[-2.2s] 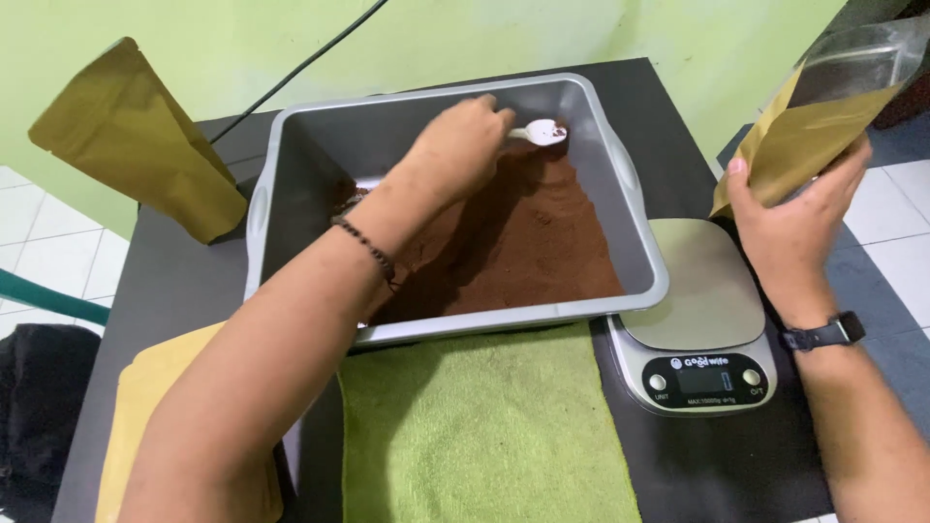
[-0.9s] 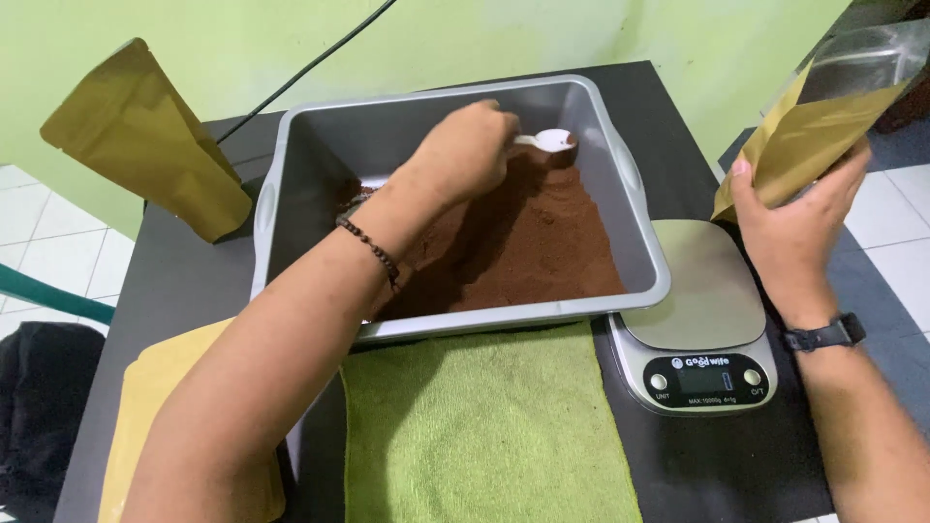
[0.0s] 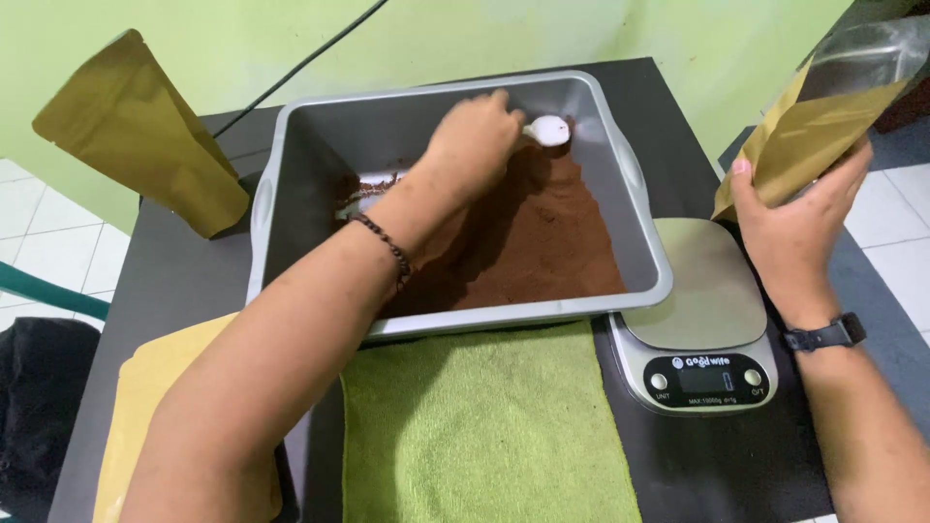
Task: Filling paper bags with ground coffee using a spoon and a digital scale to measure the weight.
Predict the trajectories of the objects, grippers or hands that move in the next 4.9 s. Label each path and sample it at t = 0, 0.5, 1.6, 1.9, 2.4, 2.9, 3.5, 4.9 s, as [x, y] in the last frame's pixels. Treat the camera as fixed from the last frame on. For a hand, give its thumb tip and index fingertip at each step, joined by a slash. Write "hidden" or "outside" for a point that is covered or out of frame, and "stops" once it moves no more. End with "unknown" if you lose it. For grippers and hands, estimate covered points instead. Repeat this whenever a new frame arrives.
white plastic spoon: [539, 131] [529, 152] [544, 186] [544, 173] [542, 157] [539, 130] [547, 151] [558, 179]
left hand: [495, 145]/[507, 140] [498, 152]/[499, 156] [501, 174]/[503, 180] [502, 170]/[508, 176] [495, 154]/[506, 152] [490, 142]/[497, 146] [492, 143]/[508, 147] [509, 168]/[519, 178]

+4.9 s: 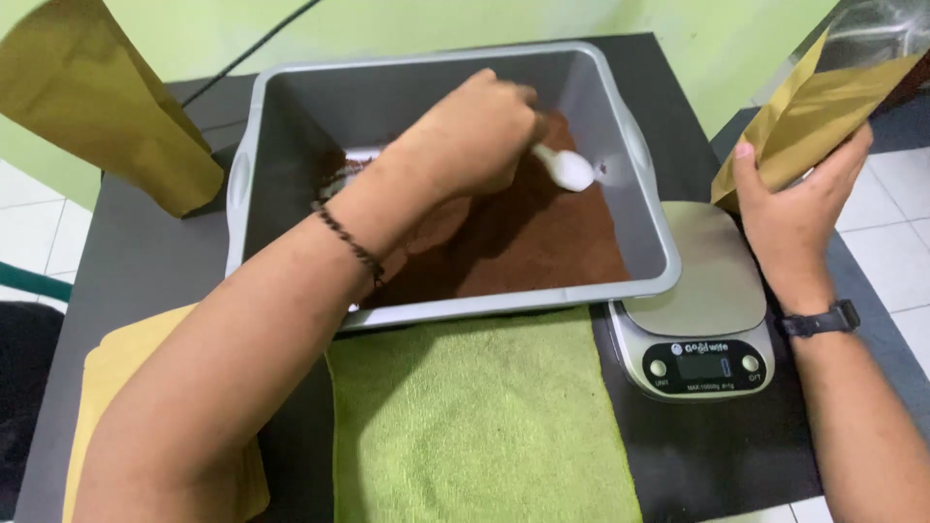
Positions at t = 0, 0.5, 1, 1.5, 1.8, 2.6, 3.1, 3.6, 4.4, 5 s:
white plastic spoon: [558, 163] [550, 152] [534, 158] [540, 157] [541, 146] [536, 129] [532, 134] [536, 141] [536, 120] [541, 148]
open foil-lined kraft paper bag: [817, 108] [810, 113] [813, 110] [818, 105] [813, 111] [824, 109] [832, 112] [832, 112] [842, 108] [844, 112]
left hand: [506, 150]/[517, 161] [496, 149]/[499, 154] [505, 149]/[508, 153] [505, 150]/[504, 154] [506, 142]/[510, 142] [499, 132]/[501, 131] [497, 131]/[501, 130] [497, 134]/[494, 144] [499, 122]/[496, 129] [496, 124]/[497, 131]
right hand: [745, 148]/[841, 116] [744, 148]/[843, 115] [745, 149]/[845, 113] [749, 146]/[850, 111] [748, 147]/[851, 115] [748, 148]/[848, 115] [759, 144]/[865, 112] [757, 149]/[867, 121] [763, 145]/[867, 114] [765, 146]/[863, 115]

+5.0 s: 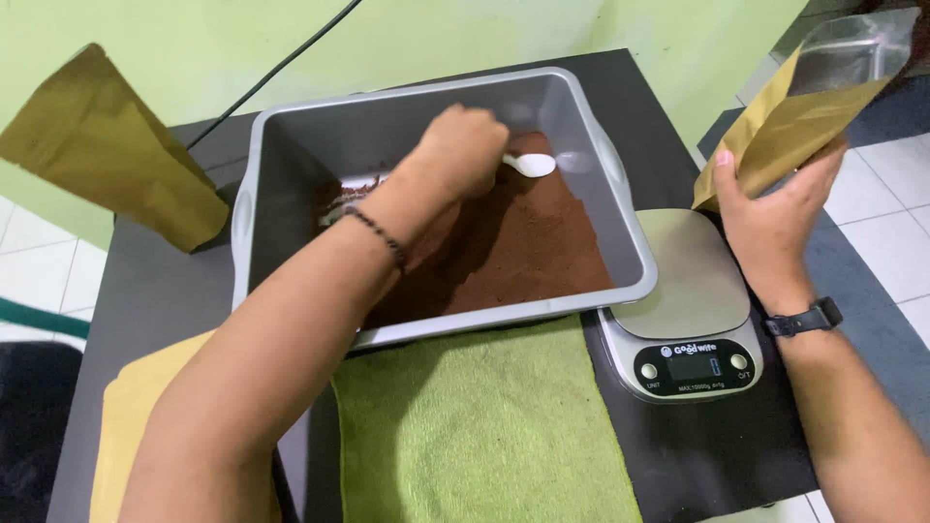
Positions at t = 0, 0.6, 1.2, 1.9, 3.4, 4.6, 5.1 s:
white plastic spoon: [523, 163] [518, 176] [531, 158] [530, 183] [543, 209] [567, 216] [560, 206]
left hand: [479, 143]/[480, 150] [479, 154]/[479, 167] [485, 155]/[481, 161] [492, 166]/[499, 174] [506, 183]/[511, 192] [516, 192]/[515, 205] [508, 186]/[514, 190]
right hand: [730, 150]/[816, 117] [727, 151]/[816, 118] [726, 151]/[812, 121] [729, 147]/[809, 118] [723, 149]/[798, 119] stops

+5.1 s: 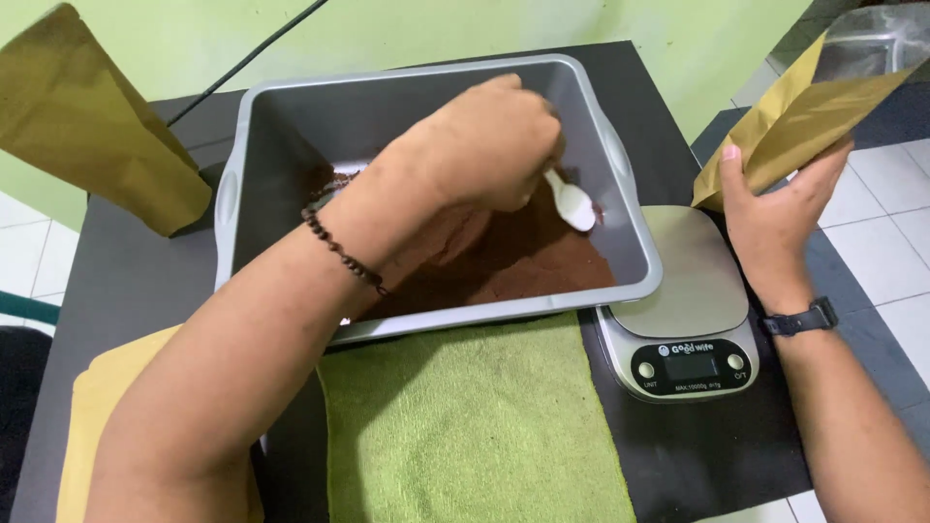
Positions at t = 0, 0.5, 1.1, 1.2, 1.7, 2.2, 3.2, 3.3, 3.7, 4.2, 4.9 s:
white plastic spoon: [565, 196] [566, 180] [551, 201] [558, 167] [548, 161] [543, 149] [532, 143] [533, 156] [532, 150] [533, 154] [532, 141]
left hand: [512, 173]/[518, 178] [523, 163]/[512, 169] [513, 165]/[514, 171] [513, 145]/[508, 160] [507, 145]/[496, 152] [501, 133]/[493, 146] [493, 125]/[490, 141] [498, 136]/[493, 153] [506, 122]/[495, 138] [504, 136]/[497, 152] [497, 127]/[506, 124]

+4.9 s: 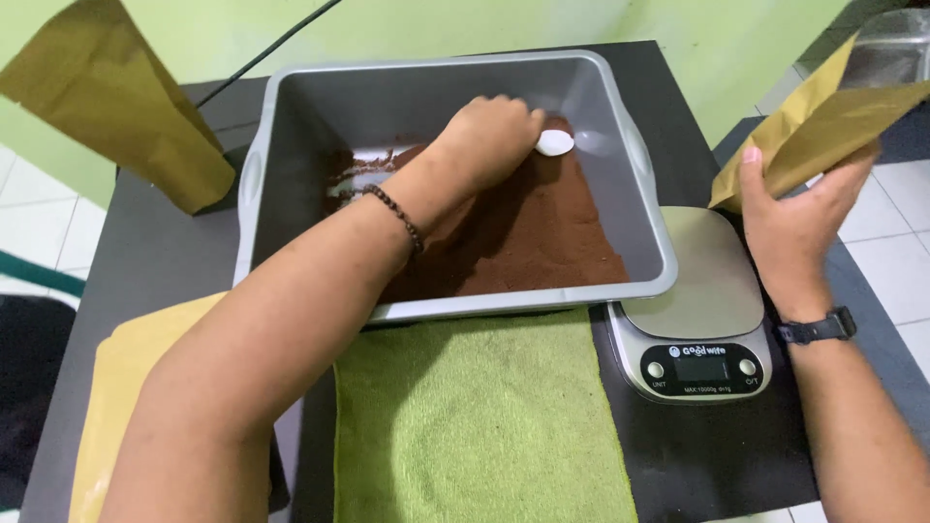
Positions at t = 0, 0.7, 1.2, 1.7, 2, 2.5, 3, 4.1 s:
white plastic spoon: [548, 142] [547, 126] [498, 153] [507, 167] [499, 179] [558, 177] [569, 162] [553, 147]
left hand: [513, 127]/[522, 125] [505, 124]/[507, 137] [494, 140]/[484, 126] [511, 162]/[483, 144] [504, 157]/[481, 147] [520, 137]/[496, 149] [509, 143]/[508, 165] [514, 130]/[511, 137]

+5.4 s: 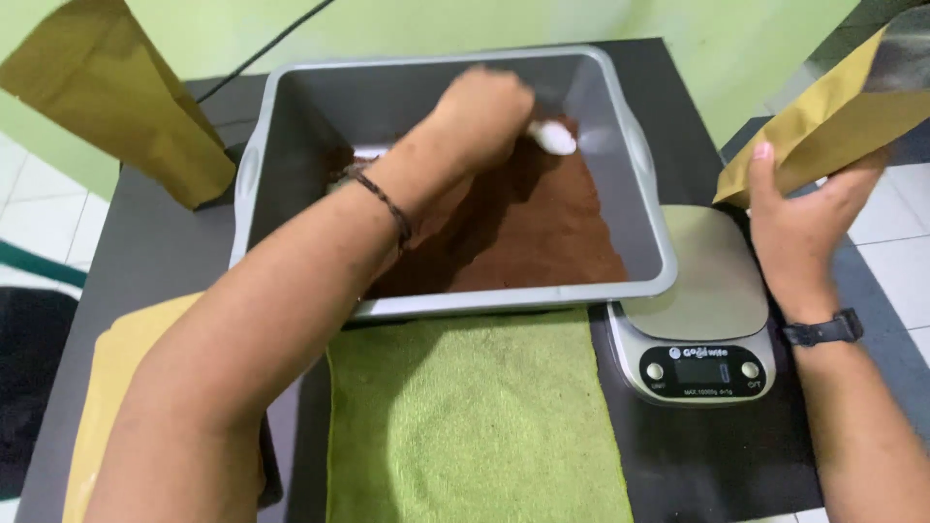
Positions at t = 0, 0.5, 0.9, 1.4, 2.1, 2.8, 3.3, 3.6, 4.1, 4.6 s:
white plastic spoon: [543, 134] [545, 93] [545, 99] [536, 126] [543, 110] [549, 101] [543, 106] [544, 128] stops
open foil-lined kraft paper bag: [827, 113] [820, 109] [821, 110] [816, 117] [817, 110] [810, 115] stops
left hand: [502, 120]/[499, 134] [494, 107]/[495, 117] [495, 107]/[495, 120] [496, 108]/[495, 121] [501, 108]/[509, 120] [502, 104]/[510, 119] [494, 115]/[504, 116] [510, 108]/[505, 123] stops
right hand: [766, 143]/[848, 118] [760, 141]/[849, 114] [763, 141]/[848, 118] [762, 143]/[849, 120] [760, 139]/[854, 112] [759, 143]/[852, 116] [758, 146]/[839, 124] [759, 143]/[846, 117] [760, 145]/[850, 120] [756, 147]/[834, 131]

